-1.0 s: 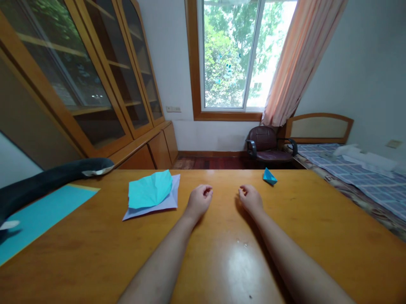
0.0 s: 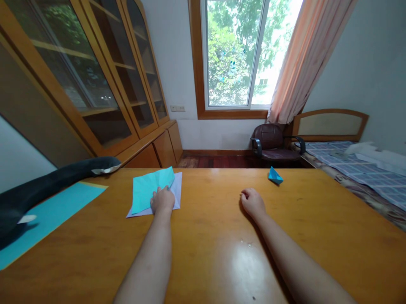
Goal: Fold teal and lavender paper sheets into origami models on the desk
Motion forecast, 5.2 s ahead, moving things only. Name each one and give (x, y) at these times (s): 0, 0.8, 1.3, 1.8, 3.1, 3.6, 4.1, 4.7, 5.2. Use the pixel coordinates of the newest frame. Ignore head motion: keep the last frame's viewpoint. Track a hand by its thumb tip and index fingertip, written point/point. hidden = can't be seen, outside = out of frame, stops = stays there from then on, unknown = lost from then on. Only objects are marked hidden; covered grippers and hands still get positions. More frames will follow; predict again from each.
teal paper sheet: (153, 189) (232, 188) (227, 192) (228, 193) (226, 195) stops
left hand: (169, 189)/(168, 186) (218, 208)/(231, 202) (216, 213)/(230, 210) (209, 205)/(217, 202) (211, 194)/(205, 180) (216, 200)/(213, 191) (225, 206)/(227, 199) (225, 206)/(223, 194) (220, 208)/(217, 194)
right hand: (244, 194)/(241, 195) (263, 187)/(262, 179) (241, 206)/(233, 200) (241, 199)/(236, 200) (242, 193)/(249, 182) (244, 197)/(241, 195) (228, 203)/(226, 203) (229, 204)/(228, 192) (234, 200)/(237, 188)

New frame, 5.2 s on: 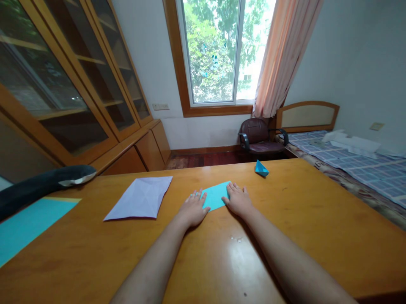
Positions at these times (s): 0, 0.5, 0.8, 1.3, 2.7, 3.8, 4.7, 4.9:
left hand: (209, 208)/(206, 193) (210, 204)/(203, 205) (211, 207)/(207, 208) (215, 220)/(216, 204) (206, 216)/(214, 202) (210, 211)/(212, 197) (207, 199)/(198, 182) (206, 200)/(203, 189)
right hand: (223, 197)/(226, 185) (219, 205)/(215, 205) (227, 205)/(217, 198) (225, 204)/(217, 198) (227, 204)/(217, 198) (229, 201)/(220, 201) (222, 194)/(224, 182) (220, 196)/(219, 188)

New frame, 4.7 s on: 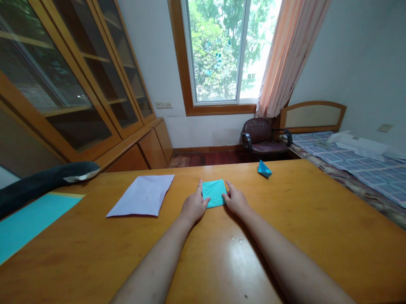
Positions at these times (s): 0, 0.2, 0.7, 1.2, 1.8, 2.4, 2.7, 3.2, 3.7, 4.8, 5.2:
teal paper sheet: (214, 193) (213, 195) (214, 195) (213, 200) (213, 199) (211, 204) (213, 207) (215, 207) (213, 205) (212, 208) (213, 208)
left hand: (208, 198)/(200, 181) (208, 199)/(205, 188) (214, 204)/(215, 204) (216, 208)/(219, 200) (215, 208)/(210, 191) (207, 203)/(207, 188) (214, 206)/(218, 197) (209, 206)/(210, 193) (206, 203)/(207, 185) (210, 193)/(209, 195) (211, 194)/(210, 196)
right hand: (224, 194)/(226, 181) (222, 196)/(221, 188) (218, 201)/(218, 202) (218, 204)/(212, 197) (219, 204)/(221, 192) (219, 206)/(217, 198) (218, 205)/(215, 202) (220, 205)/(224, 203) (223, 199)/(222, 201) (219, 196)/(218, 194) (219, 196)/(216, 196)

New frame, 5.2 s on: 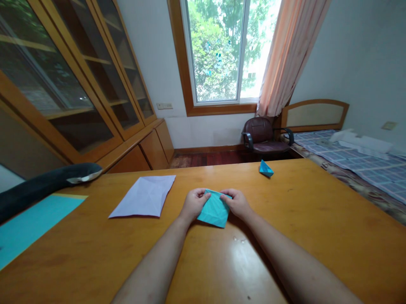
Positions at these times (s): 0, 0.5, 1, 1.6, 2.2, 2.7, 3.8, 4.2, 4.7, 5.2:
teal paper sheet: (214, 209) (214, 210) (216, 207) (218, 205) (217, 205) (217, 225) (210, 222) (200, 208) (217, 198) (213, 196)
left hand: (213, 195)/(211, 196) (211, 191)/(210, 196) (210, 190)/(208, 195) (210, 189)/(208, 195) (209, 192)/(207, 196) (214, 215)/(217, 205) (211, 197)/(208, 201) (197, 188)/(193, 193) (215, 199)/(210, 191) (208, 196)/(206, 187)
right hand: (220, 196)/(218, 196) (219, 199)/(219, 198) (222, 195)/(226, 198) (227, 188)/(227, 193) (224, 193)/(225, 197) (219, 207)/(225, 209) (218, 209)/(224, 212) (221, 198)/(225, 203) (224, 195)/(227, 193) (225, 196)/(223, 185)

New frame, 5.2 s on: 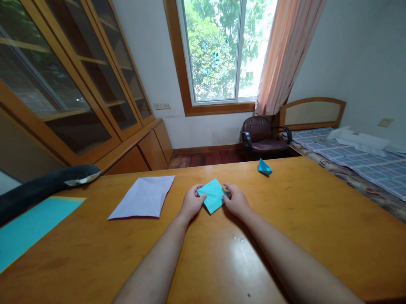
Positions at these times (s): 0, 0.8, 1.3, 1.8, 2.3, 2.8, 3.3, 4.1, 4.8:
teal paper sheet: (212, 196) (217, 212) (212, 209) (210, 209) (214, 209) (215, 207) (218, 206) (216, 202) (214, 202)
left hand: (207, 196)/(205, 187) (211, 197)/(213, 197) (208, 194)/(211, 194) (209, 196)/(209, 199) (212, 204)/(214, 200) (212, 206)/(212, 198) (220, 215)/(212, 196) unknown
right hand: (224, 196)/(222, 185) (220, 197)/(216, 198) (215, 201)/(211, 199) (213, 210)/(212, 196) (214, 210)/(212, 196) (217, 209)/(220, 193) (225, 201)/(223, 191) (229, 211)/(229, 215) (222, 202)/(218, 191)

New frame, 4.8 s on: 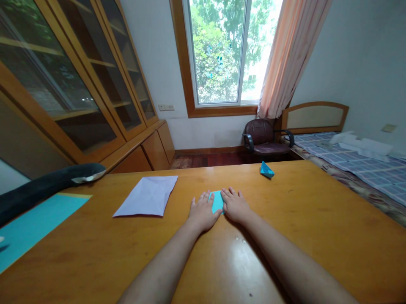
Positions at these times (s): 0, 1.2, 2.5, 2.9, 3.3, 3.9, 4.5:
teal paper sheet: (217, 203) (217, 203) (216, 200) (217, 193) (219, 189) (219, 194) (223, 210)
left hand: (221, 210)/(215, 194) (216, 218)/(213, 197) (216, 200)/(210, 204) (219, 203)/(219, 194) (213, 197)/(217, 193) (207, 192)/(205, 187) (201, 198)/(199, 191)
right hand: (224, 203)/(221, 192) (222, 216)/(221, 202) (223, 202)/(223, 205) (228, 195)/(225, 201) (230, 191)/(229, 198) (234, 187)/(231, 194) (234, 193)/(233, 195)

